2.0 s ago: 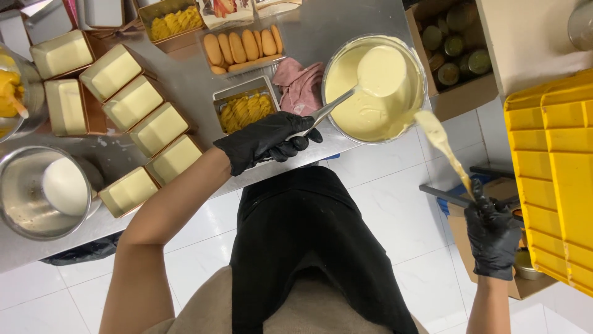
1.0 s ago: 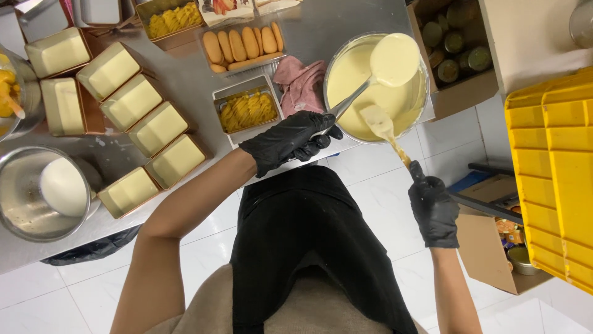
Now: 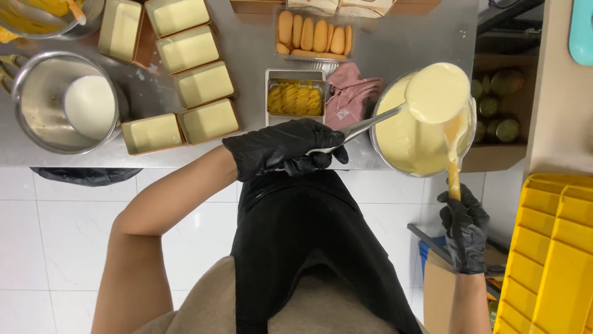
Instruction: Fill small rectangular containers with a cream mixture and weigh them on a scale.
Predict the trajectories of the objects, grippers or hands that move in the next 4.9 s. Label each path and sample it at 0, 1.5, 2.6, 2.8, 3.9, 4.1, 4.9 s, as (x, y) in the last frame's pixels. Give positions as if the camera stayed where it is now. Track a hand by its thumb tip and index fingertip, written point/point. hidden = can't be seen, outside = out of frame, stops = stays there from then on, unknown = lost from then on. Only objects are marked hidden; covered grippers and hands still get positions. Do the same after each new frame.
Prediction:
metal ladle: (400, 109) (395, 120) (413, 115) (409, 114) (426, 106) (419, 108) (427, 105)
yellow-handled spatula: (453, 158) (437, 157) (425, 156) (421, 158) (439, 159) (429, 161) (464, 173)
left hand: (340, 137)/(342, 163) (336, 154)/(338, 172) (379, 145)/(373, 164) (382, 141)/(375, 160) (381, 144)/(381, 163) (384, 143)/(380, 161) (375, 139)/(374, 164)
right hand: (453, 200)/(452, 184) (439, 187)/(440, 171) (433, 199)/(440, 182) (431, 202)/(438, 185) (447, 206)/(455, 188) (438, 210)/(445, 194) (468, 223)/(473, 206)

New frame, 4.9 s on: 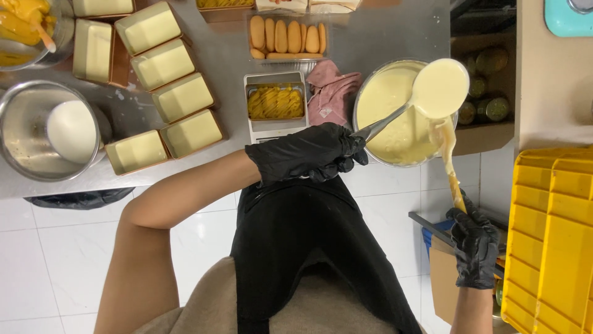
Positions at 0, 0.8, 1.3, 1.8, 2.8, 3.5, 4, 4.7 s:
metal ladle: (408, 105) (249, 105) (248, 103) (246, 104) (246, 104) (246, 105) (239, 105) (236, 104)
yellow-handled spatula: (450, 167) (339, 107) (307, 96) (310, 102) (291, 107) (289, 101) (300, 105) (315, 104)
left hand: (359, 142)/(360, 166) (219, 178)/(227, 181) (221, 180)/(225, 177) (221, 179)/(222, 179) (221, 182)/(222, 179) (222, 183)/(225, 177) (219, 181)/(223, 183) (217, 180)/(221, 188)
right hand: (458, 216)/(461, 199) (386, 152)/(380, 133) (360, 136)/(349, 123) (359, 133)/(351, 114) (349, 139)/(337, 125) (349, 139)/(342, 126) (356, 138)/(339, 116) (360, 137)/(356, 121)

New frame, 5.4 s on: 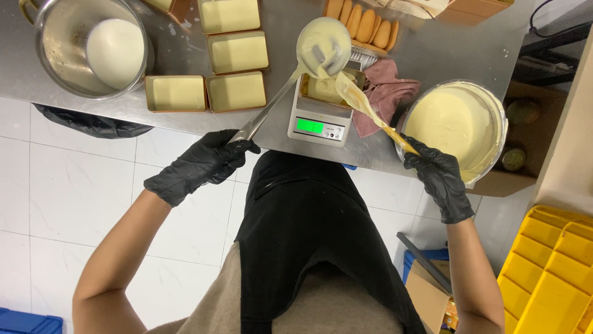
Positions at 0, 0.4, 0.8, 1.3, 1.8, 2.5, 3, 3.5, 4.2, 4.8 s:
metal ladle: (296, 74) (316, 82) (364, 62) (439, 137) (446, 141) stops
yellow-handled spatula: (374, 115) (371, 113) (391, 121) (468, 180) (442, 161) stops
rectangular copper tin: (328, 86) (328, 86) (328, 86) (328, 86) (328, 86) (328, 98) (330, 121) (335, 126) (340, 127) (329, 107)
left hand: (248, 143)/(256, 152) (254, 150)/(262, 156) (297, 137)/(303, 144) (397, 171)/(390, 180) (331, 124)/(337, 58) (307, 111)/(322, 73) (303, 144)/(318, 97) (317, 151)/(321, 90) (324, 153)/(322, 87) (318, 137)/(296, 62)
right hand: (413, 160)/(410, 143) (405, 156)/(402, 136) (427, 170)/(422, 151) (476, 219)/(471, 205) (460, 204)/(480, 190) (374, 105)/(373, 84) (361, 130)/(344, 96) (353, 117)/(347, 101) (358, 102)/(351, 88) (463, 206)/(489, 169)

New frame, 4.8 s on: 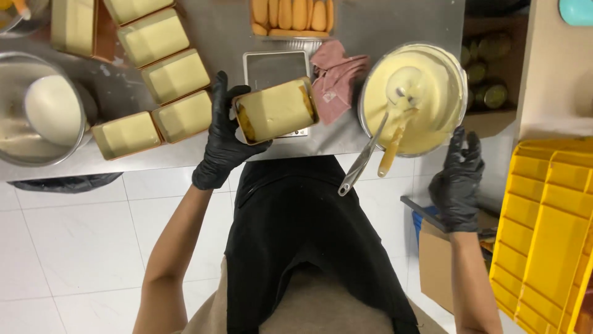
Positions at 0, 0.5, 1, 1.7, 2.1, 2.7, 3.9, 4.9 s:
rectangular copper tin: (275, 110) (297, 100) (299, 107) (270, 127) (294, 120) (319, 107) (328, 146) (232, 156)
left hand: (272, 143)/(224, 77) (291, 137)/(241, 68) (288, 132)/(269, 85) (267, 159)/(238, 71) (288, 151)/(239, 78) (321, 145)/(265, 62) (302, 166)/(298, 104) (247, 171)/(198, 146)
right hand: (437, 172)/(451, 130) (404, 175)/(419, 147) (373, 110)/(390, 74) (340, 76)/(342, 73) (341, 77)/(344, 72) (336, 76)/(340, 67) (373, 100)/(377, 93) (281, 125)/(285, 116)

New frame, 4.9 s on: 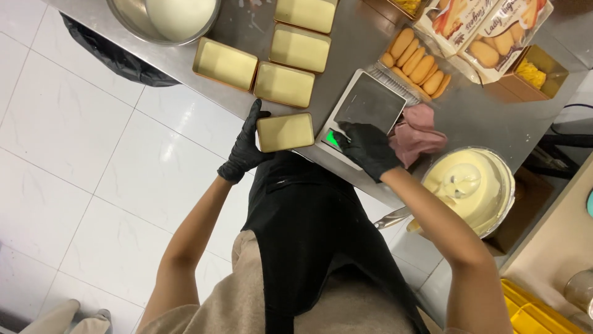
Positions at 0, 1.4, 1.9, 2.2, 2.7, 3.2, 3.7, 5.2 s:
rectangular copper tin: (285, 132) (286, 128) (289, 118) stops
rectangular copper tin: (400, 6) (400, 6) (400, 6) outside (398, 46) (375, 125) stops
left hand: (279, 152)/(259, 103) (277, 147)/(249, 111) (298, 148)/(283, 113) (304, 145)/(284, 105) (304, 143)/(285, 106) (307, 147)/(287, 106) (308, 146)/(286, 104) (321, 152)/(320, 146)
right hand: (338, 134)/(343, 128) (309, 138)/(310, 147) (369, 47)/(372, 30) (392, 3)/outside (396, 76)/(394, 74) (350, 49)/(353, 45) outside (438, 245)/(430, 232)

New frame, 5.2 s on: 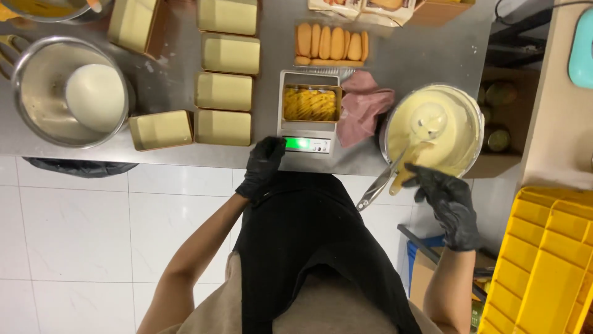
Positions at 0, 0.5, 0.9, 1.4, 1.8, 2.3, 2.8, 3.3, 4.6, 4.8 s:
metal ladle: (405, 153) (405, 153) (405, 153) (401, 145) (397, 129) (426, 160) (468, 153) (454, 143) (456, 133) (465, 137)
yellow-handled spatula: (409, 165) (409, 165) (409, 165) (419, 168) (439, 183) (467, 192) (465, 173) (461, 165) (482, 214) (488, 195)
left hand: (283, 146)/(280, 141) (323, 167)/(324, 171) (322, 148)/(333, 162) (372, 171)/(377, 185) (353, 161)/(346, 153) (375, 155)/(366, 174) (386, 146)/(371, 173) (378, 132)/(368, 158) (392, 134)/(380, 153) (396, 139)/(383, 161)
right hand: (420, 179)/(409, 170) (408, 213)/(395, 206) (411, 205)/(396, 199) (414, 178)/(399, 179) (442, 201)/(422, 198) (453, 230)/(451, 219) (461, 208)/(464, 196) (462, 197)/(464, 185) (482, 256)/(496, 238) (482, 245)/(494, 231)

